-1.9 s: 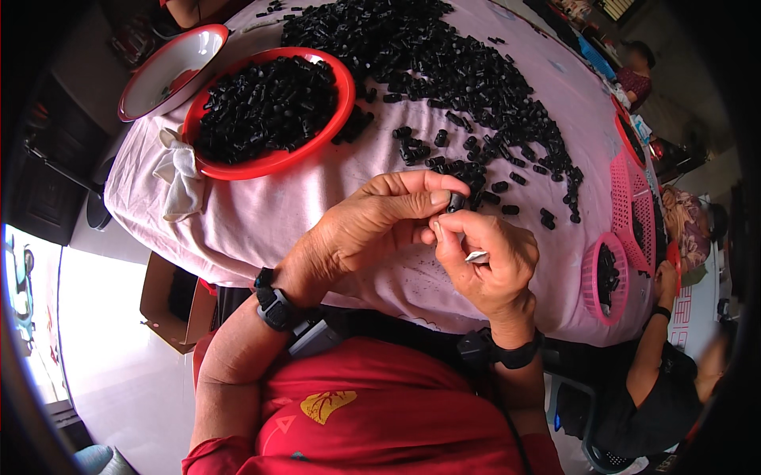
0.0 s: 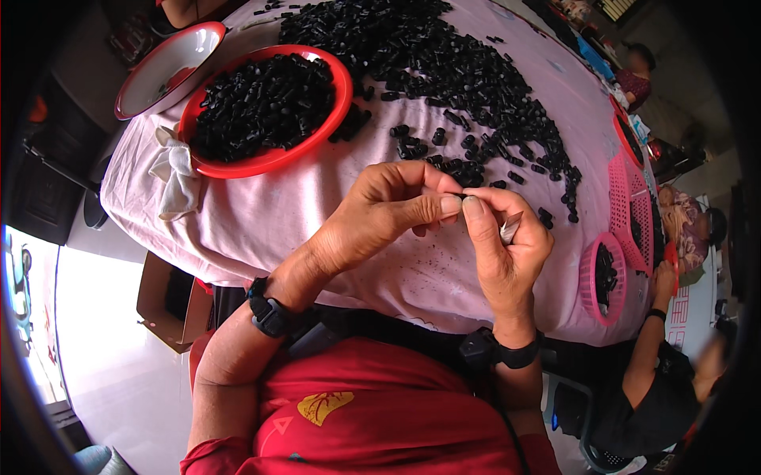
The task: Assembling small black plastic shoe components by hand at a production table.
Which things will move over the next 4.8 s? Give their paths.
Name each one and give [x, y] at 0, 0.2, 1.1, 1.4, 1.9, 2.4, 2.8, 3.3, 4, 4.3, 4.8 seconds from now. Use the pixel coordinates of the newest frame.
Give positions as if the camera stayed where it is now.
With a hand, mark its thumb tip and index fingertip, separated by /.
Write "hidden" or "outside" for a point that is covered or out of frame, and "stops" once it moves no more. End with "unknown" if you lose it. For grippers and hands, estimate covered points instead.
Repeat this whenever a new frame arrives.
small black plastic piece: [460, 196] [465, 200] [457, 214] [451, 201] [453, 210] [454, 212] [453, 210] [453, 199] hidden hidden hidden
small blade with white wrapped handle: [509, 229] [514, 226] hidden hidden hidden hidden hidden hidden hidden hidden [494, 219]
left hand: [456, 202]/[459, 197] [454, 201]/[460, 199] [442, 202]/[460, 208] [436, 193]/[455, 197] [443, 203]/[456, 201] [442, 203]/[455, 204] [444, 203]/[456, 203] [434, 182]/[442, 182] [355, 94]/[365, 86] [405, 168]/[409, 149] [401, 167]/[401, 154]

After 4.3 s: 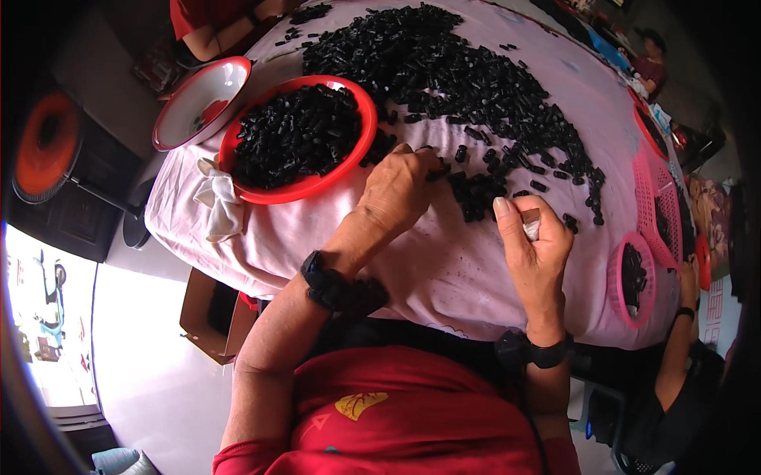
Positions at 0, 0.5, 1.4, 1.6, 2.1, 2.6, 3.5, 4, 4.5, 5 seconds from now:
small black plastic piece: [435, 173] [441, 178] [476, 218] [476, 220] [473, 223] [471, 222] [479, 226] stops
small blade with white wrapped handle: hidden [513, 229] [525, 238] [528, 238] [527, 237] [530, 239] [502, 237] stops
left hand: [432, 187]/[434, 168] [427, 186]/[426, 175] [462, 212]/[468, 206] [462, 214]/[472, 208] [462, 210]/[475, 218] [461, 212]/[478, 213] [467, 221]/[486, 216] stops

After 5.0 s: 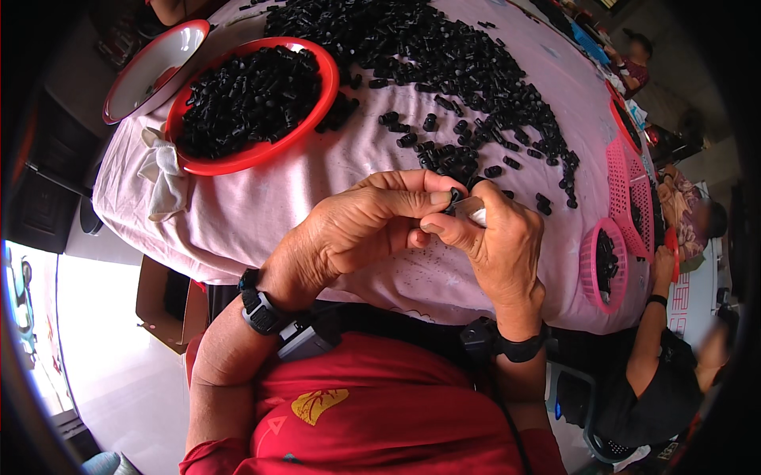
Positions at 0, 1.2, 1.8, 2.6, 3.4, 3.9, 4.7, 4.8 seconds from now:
small black plastic piece: [452, 201] [447, 191] [447, 186] [447, 196] [445, 202] [436, 208] stops
small blade with white wrapped handle: [474, 214] [497, 221] [490, 220] [473, 211] [467, 213] [464, 221] [458, 217] [459, 216]
left hand: [442, 194]/[456, 189] [434, 174]/[452, 176] [431, 179]/[448, 179] [437, 190]/[452, 190] [439, 196]/[452, 197] [434, 193]/[446, 201] [428, 194]/[450, 192] [426, 193]/[448, 191]
right hand: [435, 205]/[455, 200] [420, 215]/[448, 209] [420, 219]/[452, 214] [419, 215]/[454, 214] [423, 222]/[455, 216] [410, 231]/[445, 223] [411, 222]/[443, 216] [411, 221]/[443, 216]

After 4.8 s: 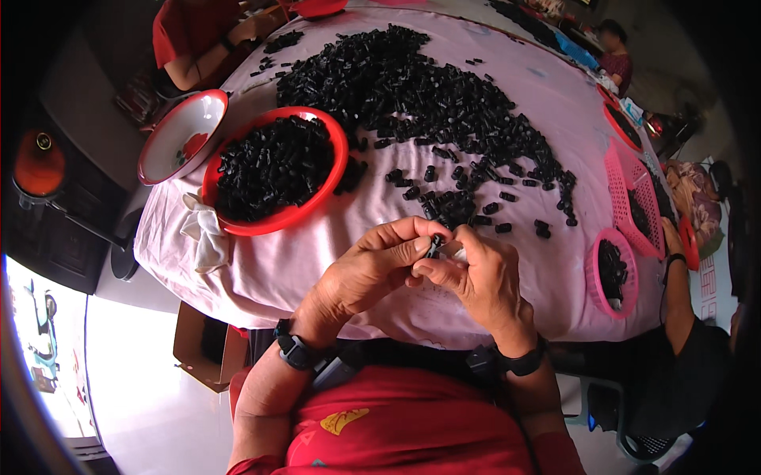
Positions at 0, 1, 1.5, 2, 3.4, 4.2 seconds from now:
small black plastic piece: [434, 246] [436, 229] [430, 237] stops
small blade with white wrapped handle: [457, 253] [485, 251] [467, 250] [461, 248] [458, 249] [454, 250]
left hand: [424, 238]/[443, 234] [423, 231]/[436, 220] [418, 227]/[436, 223] [425, 233]/[445, 231] stops
right hand: [416, 262]/[445, 254] [412, 266]/[439, 255] [412, 268]/[438, 255] [413, 264]/[438, 252] [420, 256]/[440, 242] [418, 254]/[438, 237]

